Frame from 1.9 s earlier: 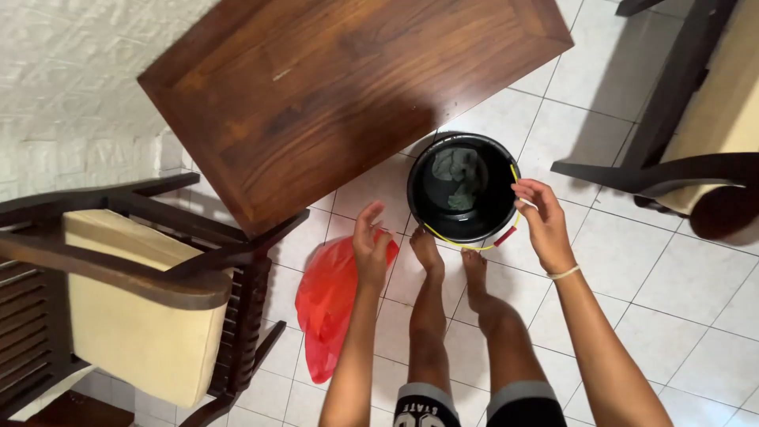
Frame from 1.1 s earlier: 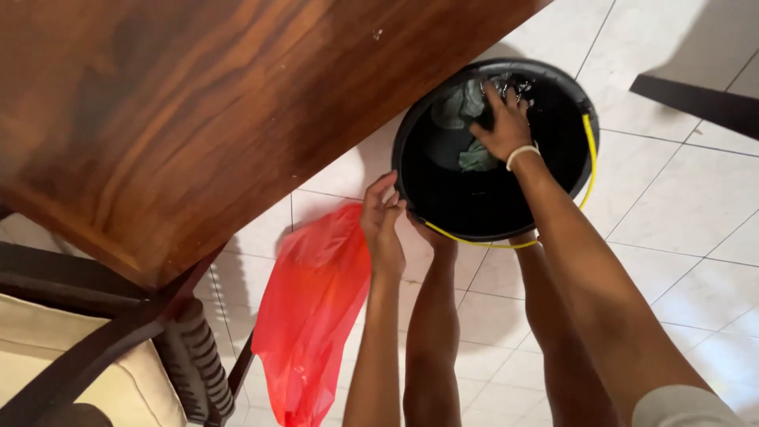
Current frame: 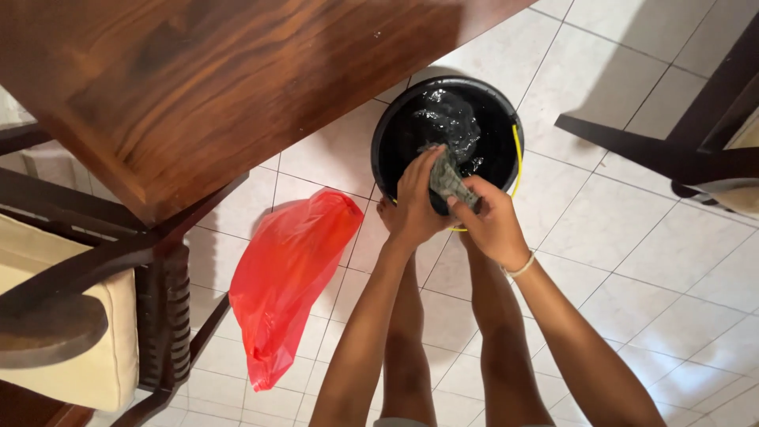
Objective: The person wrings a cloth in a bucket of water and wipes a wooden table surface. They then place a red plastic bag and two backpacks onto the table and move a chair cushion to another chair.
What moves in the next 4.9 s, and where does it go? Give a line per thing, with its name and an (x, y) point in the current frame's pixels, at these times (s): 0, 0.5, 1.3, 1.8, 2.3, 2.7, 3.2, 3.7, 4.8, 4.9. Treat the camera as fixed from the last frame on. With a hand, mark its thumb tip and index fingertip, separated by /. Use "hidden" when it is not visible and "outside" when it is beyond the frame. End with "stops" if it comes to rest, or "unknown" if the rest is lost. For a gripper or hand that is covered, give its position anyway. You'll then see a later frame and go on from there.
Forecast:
green checked cloth: (448, 179) (465, 189) (466, 175) (467, 177) (451, 166) (442, 178) (446, 171) (486, 154) (453, 169) (466, 168)
left hand: (460, 214)/(442, 148) (458, 184)/(455, 170) (466, 201)/(454, 165) (482, 186)/(464, 158) (454, 176)/(430, 157) (437, 152)/(434, 155) (456, 158)/(440, 156) (475, 185)/(463, 147) (431, 205)/(429, 197) (428, 205)/(424, 209)
right hand: (449, 200)/(450, 190) (501, 191)/(501, 211) (467, 159)/(473, 159) (472, 163)/(465, 169) (463, 166)/(459, 152) (454, 201)/(449, 171) (457, 176)/(454, 164) (486, 163)/(479, 159) (493, 187)/(495, 200) (498, 189)/(497, 200)

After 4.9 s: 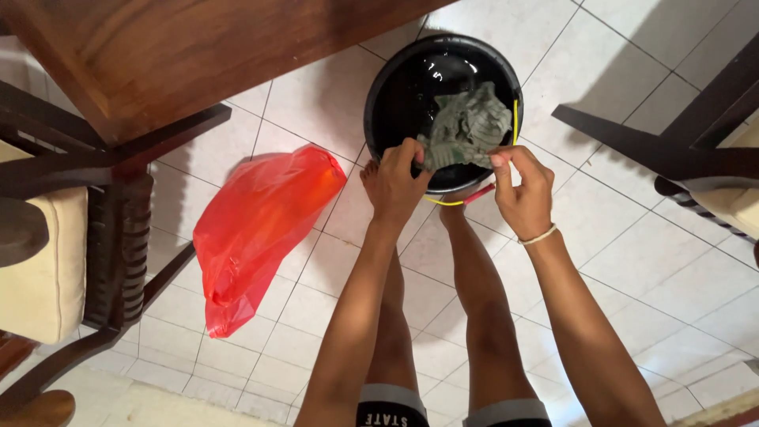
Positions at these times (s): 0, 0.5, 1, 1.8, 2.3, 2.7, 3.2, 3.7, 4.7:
green checked cloth: (467, 128) (446, 170) (439, 150) (456, 194) (451, 164) (429, 180) (457, 152) (465, 143) (481, 157)
left hand: (422, 163)/(418, 164) (415, 183)/(421, 176) (417, 167)/(437, 150) (429, 204)/(428, 197) (401, 213)/(396, 215) (437, 249)/(444, 251) (438, 209)/(423, 195) (374, 159)/(376, 146) (351, 180)/(351, 157)
right hand: (497, 154)/(493, 167) (475, 185)/(469, 180) (462, 176)/(463, 171) (503, 212)/(496, 199) (502, 202)/(506, 194) (459, 202)/(444, 165) (479, 203)/(494, 209) (514, 177)/(510, 177) (644, 201)/(631, 205)

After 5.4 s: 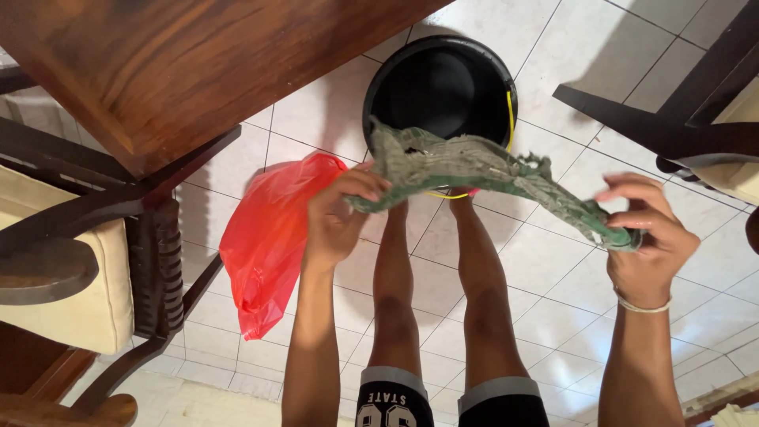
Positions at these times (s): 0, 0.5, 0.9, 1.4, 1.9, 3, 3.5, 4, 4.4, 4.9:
green checked cloth: (474, 168) (482, 215) (506, 135) (494, 169) (477, 148) (467, 199) (458, 161) (465, 170) (465, 175) (441, 160)
left hand: (381, 196)/(376, 200) (439, 219)/(489, 220) (502, 199)/(485, 106) (473, 196)/(465, 172) (420, 196)/(414, 188) (488, 195)/(481, 150) (469, 164)/(462, 126) (482, 166)/(518, 148) (488, 186)/(513, 176) (429, 193)/(444, 131)
right hand: (602, 234)/(602, 224) (503, 220)/(510, 211) (505, 209)/(475, 197) (497, 192)/(517, 187) (519, 189)/(519, 187) (482, 230)/(490, 218) (501, 191)/(508, 184) (457, 177)/(466, 153) (454, 149)/(441, 128) (438, 170)/(447, 161)

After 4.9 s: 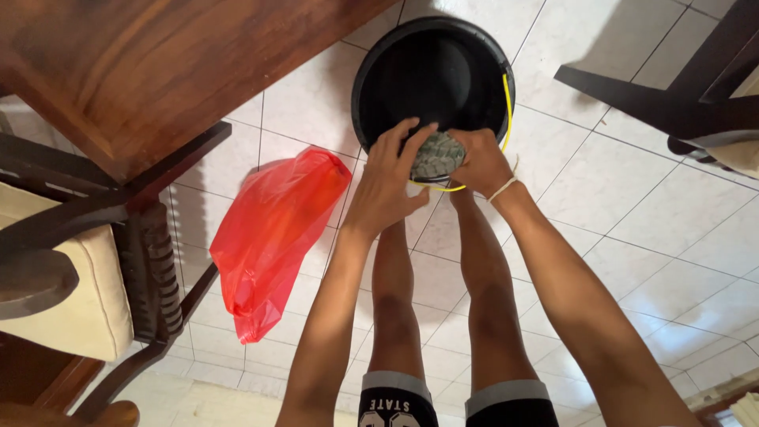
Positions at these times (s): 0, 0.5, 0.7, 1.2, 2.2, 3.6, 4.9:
green checked cloth: (436, 155) (457, 152) (456, 153) (470, 170) (450, 161) (460, 156) (451, 161)
left hand: (423, 191)/(434, 126) (479, 196)/(460, 116) (478, 179)/(465, 121) (463, 141)/(471, 144) (440, 169)/(441, 157) (442, 149)/(459, 124) (458, 188)/(451, 132)
right hand: (434, 166)/(443, 156) (470, 154)/(468, 114) (482, 136)/(468, 117) (474, 184)/(446, 149) (451, 167)/(467, 160) (452, 173)/(467, 171) (454, 154)/(445, 153)

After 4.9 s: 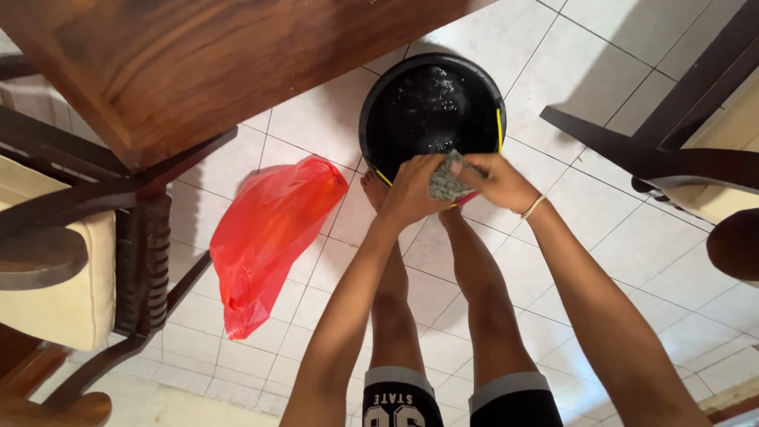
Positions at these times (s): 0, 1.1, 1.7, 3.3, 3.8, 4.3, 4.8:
green checked cloth: (448, 178) (438, 147) (358, 38) outside outside outside outside
left hand: (452, 203)/(450, 153) (402, 141)/(412, 135) (303, 9)/outside outside (189, 87)/(174, 67) outside (214, 33)/(198, 47)
right hand: (451, 172)/(443, 171) (466, 143)/(469, 121) outside unknown

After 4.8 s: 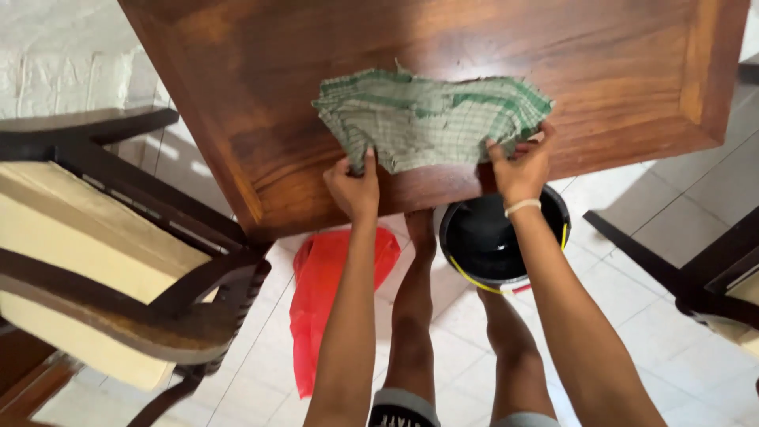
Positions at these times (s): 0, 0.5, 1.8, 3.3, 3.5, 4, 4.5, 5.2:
green checked cloth: (432, 120) (468, 118) (561, 108) (702, 39) outside outside outside outside
left hand: (370, 155)/(351, 161) (491, 175)/(488, 160) (503, 137)/(519, 115) (501, 91)/(494, 60) (506, 92)/(494, 54) (497, 86)/(473, 50) (501, 91)/(478, 48) outside
right hand: (490, 142)/(530, 126) (514, 131)/(502, 136) (498, 138)/(540, 86) (636, 86)/(650, 40) outside (532, 32)/outside outside (521, 53)/(513, 6)

